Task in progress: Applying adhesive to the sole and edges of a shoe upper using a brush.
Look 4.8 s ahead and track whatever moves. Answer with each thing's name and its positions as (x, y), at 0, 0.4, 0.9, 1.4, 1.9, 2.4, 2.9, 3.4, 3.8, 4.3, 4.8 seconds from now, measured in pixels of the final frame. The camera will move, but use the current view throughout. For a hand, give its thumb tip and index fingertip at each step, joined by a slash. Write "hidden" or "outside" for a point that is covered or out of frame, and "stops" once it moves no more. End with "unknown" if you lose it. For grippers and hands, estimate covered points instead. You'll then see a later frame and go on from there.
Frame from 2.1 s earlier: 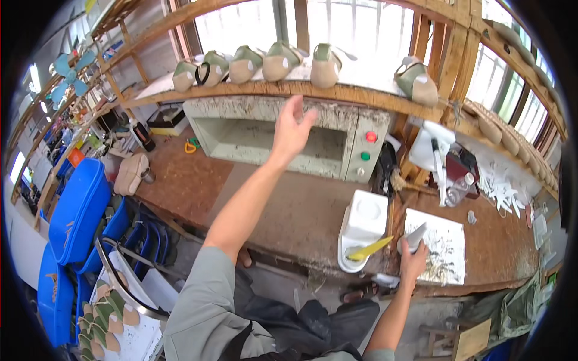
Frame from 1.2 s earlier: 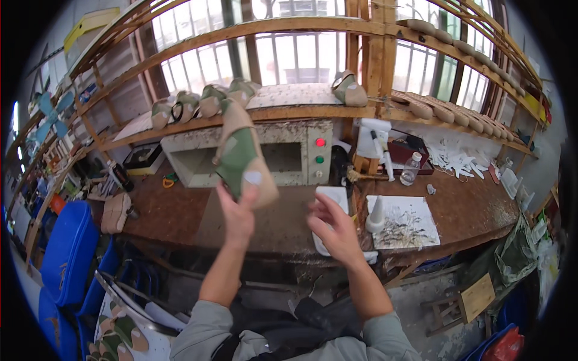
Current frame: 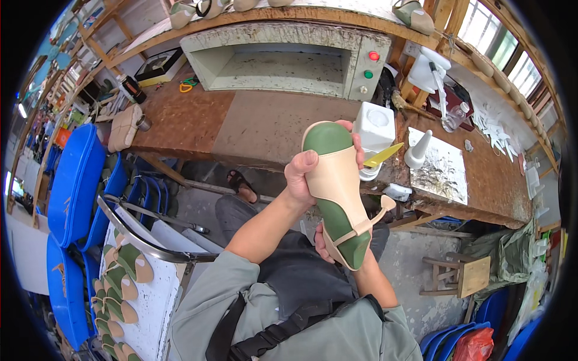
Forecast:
beige sandal on green last: (337, 193) (361, 189) (412, 160) (422, 158) (359, 176) (286, 187) (304, 189) (320, 183) (315, 181) (308, 192) (309, 197)
yellow glue brush: (383, 155) (383, 155) (383, 155) (383, 155) (383, 155) (383, 155) (390, 161) (377, 183) (393, 184) (387, 179) (394, 188)
left hand: (311, 157)/(352, 124) (317, 163)/(361, 137) outside outside (326, 185)/(346, 161) (295, 173)/(295, 158) (308, 189)/(295, 165) (323, 189)/(308, 165) (321, 184)/(304, 160) (310, 191)/(297, 169) (311, 193)/(300, 174)
right hand: (372, 218)/(316, 228) (376, 216)/(334, 235) (427, 202)/(393, 184) (434, 198)/(417, 172) (367, 225)/(374, 192) (393, 168)/(402, 165) (386, 165)/(392, 156) (381, 197)/(378, 180) (391, 184)/(392, 183) (384, 181)/(385, 174) (394, 187)/(393, 185)

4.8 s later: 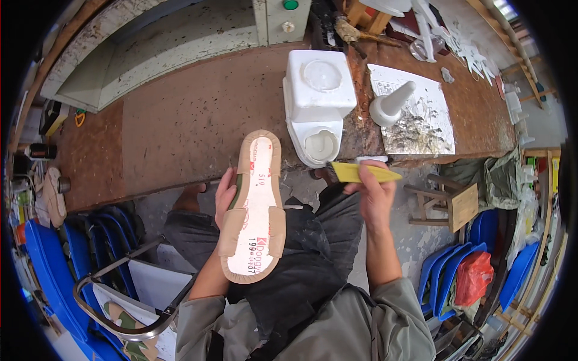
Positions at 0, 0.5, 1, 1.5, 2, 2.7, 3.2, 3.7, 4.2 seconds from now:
beige sandal on green last: (254, 208) (264, 217) (273, 214) (273, 215) (273, 216) (272, 217) (286, 237) (294, 280) (295, 286)
yellow glue brush: (364, 172) (357, 148) (345, 154) (346, 152) (343, 152) (352, 151) (384, 210) (383, 263) (389, 284)
left hand: (255, 196)/(232, 176) (240, 207)/(248, 174) (253, 209)/(265, 179) (252, 215)/(260, 184) (251, 214)/(253, 183) (246, 212)/(254, 180) (259, 245)/(257, 212) (279, 292)/(279, 305) (282, 297)/(281, 314)
right hand: (364, 168)/(362, 161) (344, 153)/(342, 150) (339, 157)/(340, 151) (339, 156)/(339, 152) (336, 153)/(336, 149) (344, 152)/(342, 150) (396, 208)/(389, 200) (376, 245)/(380, 231) (390, 264)/(390, 245)

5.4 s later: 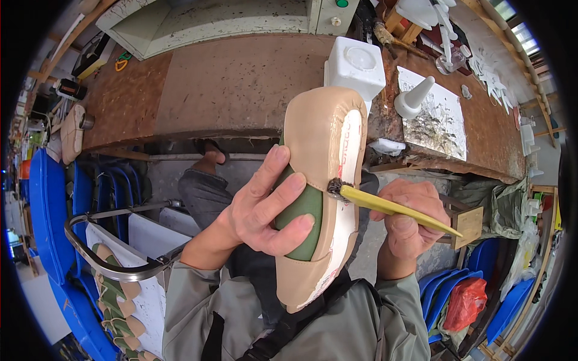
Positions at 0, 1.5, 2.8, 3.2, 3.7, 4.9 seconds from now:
beige sandal on green last: (320, 194) (317, 181) (322, 187) (323, 183) (322, 172) (286, 143)
yellow glue brush: (394, 208) (399, 227) (417, 143) (412, 145) (401, 216) (372, 128)
left hand: (300, 212)/(304, 211) (306, 195)/(314, 202) (304, 209)/(308, 217) (305, 202)/(313, 210) (310, 191)/(319, 196) (280, 146)/(264, 123)
right hand: (397, 219)/(394, 199) (398, 236)/(401, 220) (417, 148)/(412, 142) (418, 154)/(409, 142) (409, 226)/(403, 206) (363, 127)/(362, 125)

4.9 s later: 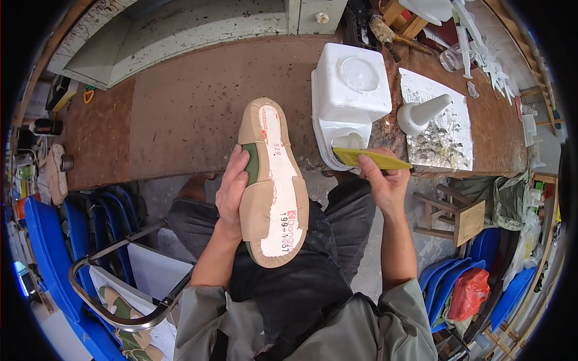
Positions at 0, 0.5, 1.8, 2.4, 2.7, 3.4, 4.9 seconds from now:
beige sandal on green last: (273, 183) (289, 209) (298, 266) (309, 274) (320, 280) (331, 291) (338, 290)
yellow glue brush: (372, 159) (368, 244) (371, 336) (371, 346) (378, 345) (388, 341) (411, 332)
left hand: (266, 184)/(244, 166) (284, 209)/(264, 209) (289, 251)/(273, 259) (303, 264)/(290, 251) (315, 276)/(309, 249) (332, 308)/(340, 262) (334, 324)/(355, 286)
right hand: (362, 158)/(361, 155) (368, 249)/(364, 236) (359, 341)/(366, 328) (362, 351)/(368, 340) (370, 350)/(376, 340) (381, 352)/(388, 333) (405, 343)/(409, 328)

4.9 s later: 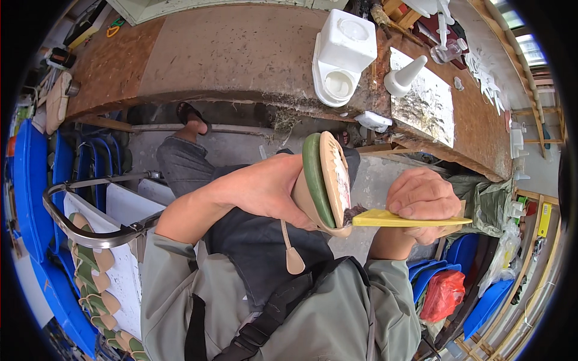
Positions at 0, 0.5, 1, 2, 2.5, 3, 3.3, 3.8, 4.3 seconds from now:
beige sandal on green last: (323, 183) (324, 182) (318, 179) (281, 135) (298, 153) (287, 150) (294, 138) (236, 115) (257, 127)
yellow glue brush: (408, 219) (412, 208) (418, 202) (413, 173) (383, 164) (396, 198) (403, 246) (369, 99) (358, 98)
left hand: (317, 228)/(340, 184) (311, 228)/(339, 175) (298, 185)/(319, 133) (265, 136)/(269, 100) (298, 156)/(286, 101) (307, 193)/(311, 121) (311, 196)/(319, 127) (178, 108)/(241, 69) (226, 116)/(260, 101)
right hand: (404, 236)/(405, 213) (414, 225)/(413, 197) (417, 228)/(416, 187) (407, 189)/(407, 162) (381, 182)/(378, 159) (410, 212)/(407, 193) (422, 213)/(414, 199) (364, 97)/(362, 95) (352, 94)/(349, 96)

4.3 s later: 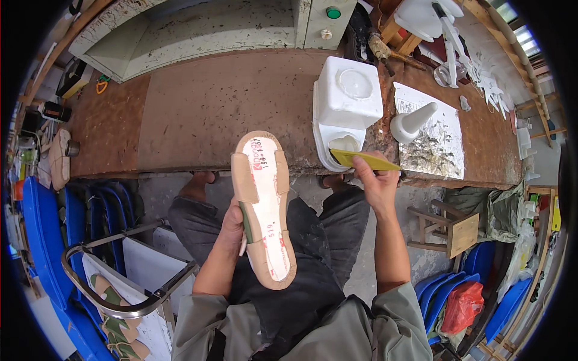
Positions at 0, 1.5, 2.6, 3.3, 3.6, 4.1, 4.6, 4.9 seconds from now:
beige sandal on green last: (263, 209) (299, 254) (305, 266) (300, 262) (299, 262) (300, 261) (305, 258) (274, 225)
yellow glue brush: (365, 161) (375, 276) (377, 287) (385, 298) (393, 278) (387, 287) (391, 191) (384, 171)
left hand: (230, 209)/(263, 174) (293, 301)/(298, 192) (299, 284)/(301, 185) (298, 286)/(289, 185) (303, 293)/(288, 187) (300, 284)/(293, 184) (277, 290)/(300, 194) (238, 217)/(270, 183)
right hand: (358, 158)/(355, 158) (373, 288)/(375, 267) (370, 293)/(377, 282) (387, 307)/(386, 290) (391, 289)/(393, 267) (384, 301)/(387, 279) (396, 209)/(381, 189) (379, 175)/(374, 172)

